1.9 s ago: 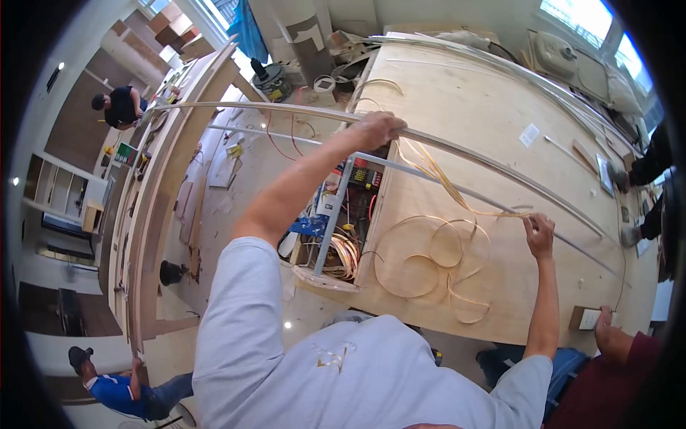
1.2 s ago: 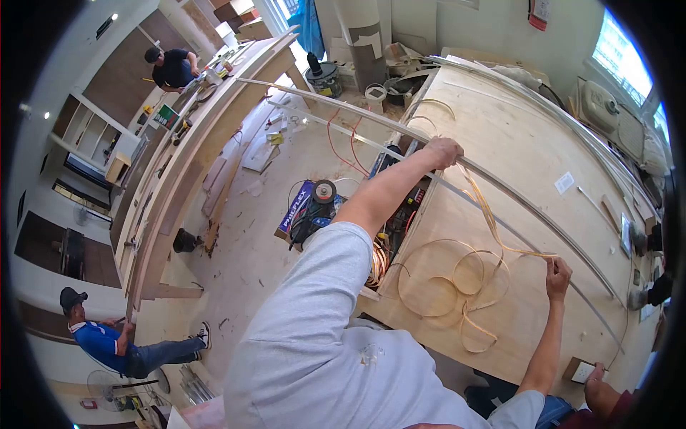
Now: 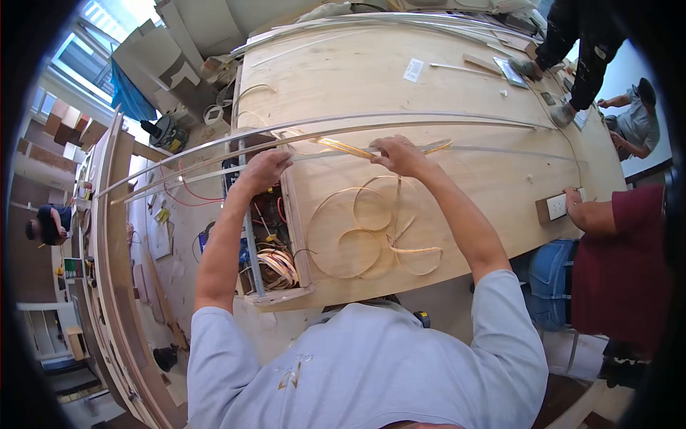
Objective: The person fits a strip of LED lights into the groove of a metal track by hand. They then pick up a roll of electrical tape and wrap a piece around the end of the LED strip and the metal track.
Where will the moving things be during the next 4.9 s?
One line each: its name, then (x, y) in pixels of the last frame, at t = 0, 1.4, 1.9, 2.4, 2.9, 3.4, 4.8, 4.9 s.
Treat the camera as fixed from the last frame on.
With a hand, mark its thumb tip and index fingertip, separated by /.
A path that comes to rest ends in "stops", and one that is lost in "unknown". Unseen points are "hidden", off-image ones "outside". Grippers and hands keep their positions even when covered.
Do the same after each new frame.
long yellow-white LED strip: (394, 193) (396, 184) (377, 221) (376, 211) (375, 223) (357, 214) (213, 336) (216, 339)
single long metal track: (332, 153) (343, 127) (387, 181) (408, 172) (401, 174) (405, 163) (268, 282) (279, 276)
pair of long metal tracks: (332, 123) (280, 62) (314, 98) (330, 125) (267, 141) stops
left hand: (290, 164)/(288, 159) (245, 65)/(249, 62) (252, 107)/(252, 104) (264, 140)/(266, 134) (319, 189)/(315, 180) (258, 185)/(254, 177) (146, 346)/(136, 337) (127, 342)/(118, 336)
right hand: (373, 159)/(376, 149) (395, 130)/(414, 132) (342, 199)/(358, 188) (350, 187)/(366, 184) (346, 188)/(359, 181) (364, 172)/(381, 165) (324, 276)/(308, 244) (346, 244)/(334, 214)

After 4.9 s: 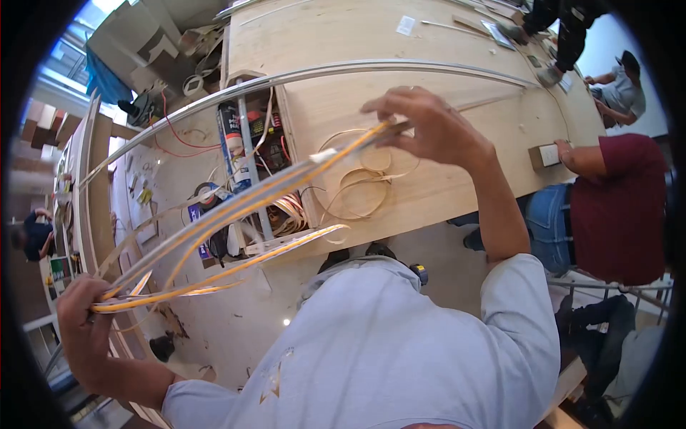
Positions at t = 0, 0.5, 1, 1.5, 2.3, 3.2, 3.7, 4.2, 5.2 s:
long yellow-white LED strip: (236, 266) (241, 250) (177, 262) (230, 284) (147, 274) (158, 307) (296, 223) (302, 208) (142, 309)
single long metal track: (322, 166) (297, 186) (240, 212) (263, 171) (177, 224) (180, 235) (305, 180) (330, 169) (243, 210)
left hand: (114, 302)/(102, 296) (116, 290)/(121, 287) unknown
right hand: (381, 145)/(369, 113) (390, 148)/(392, 142) (383, 143)/(385, 140) (337, 145)/(337, 137) (349, 138)/(350, 132) (375, 129)/(388, 131) (377, 135)/(384, 136) (385, 134)/(390, 134) (366, 140)/(349, 121)

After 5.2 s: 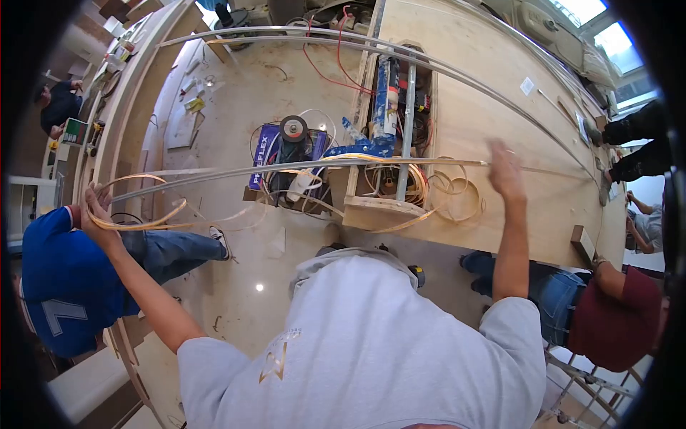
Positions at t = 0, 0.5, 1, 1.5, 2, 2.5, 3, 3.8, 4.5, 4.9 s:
long yellow-white LED strip: (177, 209) (153, 232) (105, 244) (164, 297) (310, 142) (320, 135) (222, 146) (181, 202) (224, 286) (300, 290)
single long metal track: (359, 161) (299, 169) (289, 162) (337, 150) stops
left hand: (86, 192)/(93, 184) (110, 237)/(115, 233) (56, 274)/(56, 268) (116, 327)/(118, 324) (239, 243)/(235, 234) (310, 142)/(301, 153) (163, 149)/(159, 156) (67, 222)/(66, 226) (183, 310)/(185, 308) (256, 252)/(276, 251)
right hand: (493, 163)/(490, 142) (347, 145)/(349, 144) (347, 138)/(339, 135) (338, 130)/(331, 143) (322, 130)/(322, 142) (334, 133)/(335, 144) (326, 144)/(332, 149) (359, 149)/(365, 145) (251, 198)/(246, 192) (284, 270)/(272, 266)

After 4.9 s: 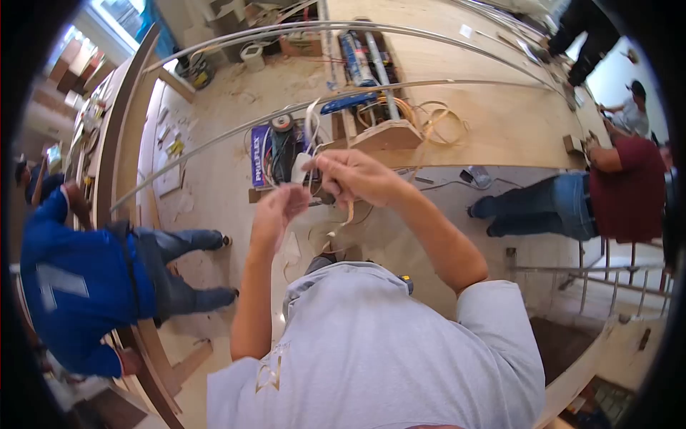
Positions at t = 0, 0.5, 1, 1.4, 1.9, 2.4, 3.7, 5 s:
long yellow-white LED strip: (338, 204) (359, 168) (417, 126) (419, 128) (469, 169) (375, 200) (358, 89) (374, 132)
left hand: (284, 187)/(302, 188) (327, 69)/(341, 77) (345, 90)/(354, 100) (338, 83)/(355, 88) (331, 66)/(353, 59) (348, 119)/(357, 119) (261, 68)/(264, 84) (388, 126)/(383, 141)
right hand: (321, 162)/(307, 174) (382, 219)/(371, 225) (468, 187)/(464, 193) (460, 156)/(467, 147) (474, 205)/(465, 213) (441, 258)/(441, 241) (446, 131)/(444, 123) (375, 141)/(374, 150)

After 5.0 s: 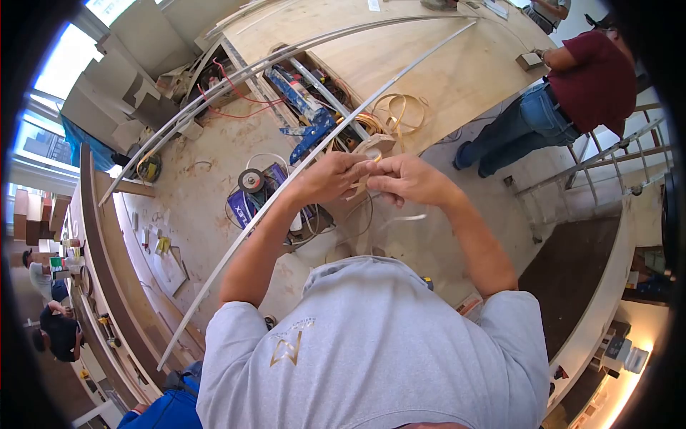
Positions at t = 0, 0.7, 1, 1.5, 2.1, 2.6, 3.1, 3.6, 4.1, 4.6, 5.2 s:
long yellow-white LED strip: (364, 177) (382, 184) (376, 169) (351, 124) (343, 142) (374, 158) (400, 182) (361, 129) (351, 188) (369, 172) (364, 149)
left hand: (375, 166)/(374, 178) (378, 168)/(372, 197) (355, 160)/(355, 181) (299, 108)/(308, 131) (291, 80)/(311, 87) (388, 176)/(383, 170) (404, 191)/(383, 198) (317, 92)/(330, 107) (376, 123)/(373, 122) (382, 194)/(372, 184) (351, 129)/(347, 141)
right hand: (371, 187)/(372, 194) (410, 182)/(407, 191) (419, 161)/(417, 172) (442, 147)/(438, 148) (398, 183)/(394, 184) (379, 193)/(368, 191) (420, 179)/(415, 176) (442, 169)/(434, 167) (367, 214)/(358, 226) (407, 200)/(396, 192) (371, 137)/(367, 122)

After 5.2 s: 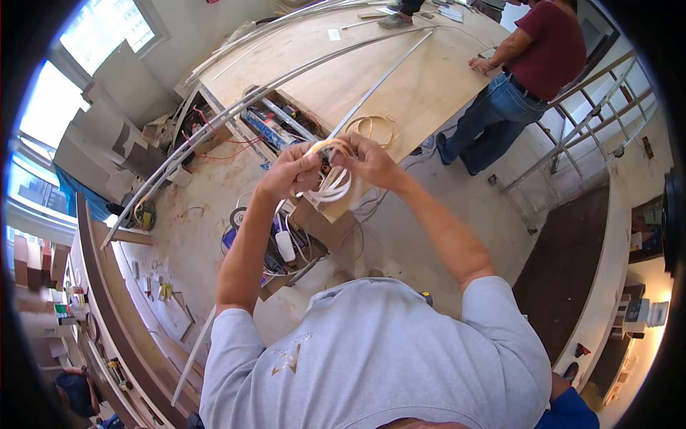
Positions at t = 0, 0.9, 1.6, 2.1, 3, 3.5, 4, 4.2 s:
long yellow-white LED strip: (330, 169) (293, 150) (303, 149) (300, 146) (310, 155) (332, 106) (376, 85) (378, 82)
left hand: (315, 153)/(313, 164) (269, 151)/(285, 152) (282, 145)/(289, 155) (280, 142)/(284, 149) (272, 149)/(277, 154) (264, 148)/(270, 149) stops
right hand: (336, 158)/(331, 146) (308, 123)/(300, 125) (315, 132)/(311, 132) (376, 171)/(371, 168) (498, 37)/(496, 41) unknown

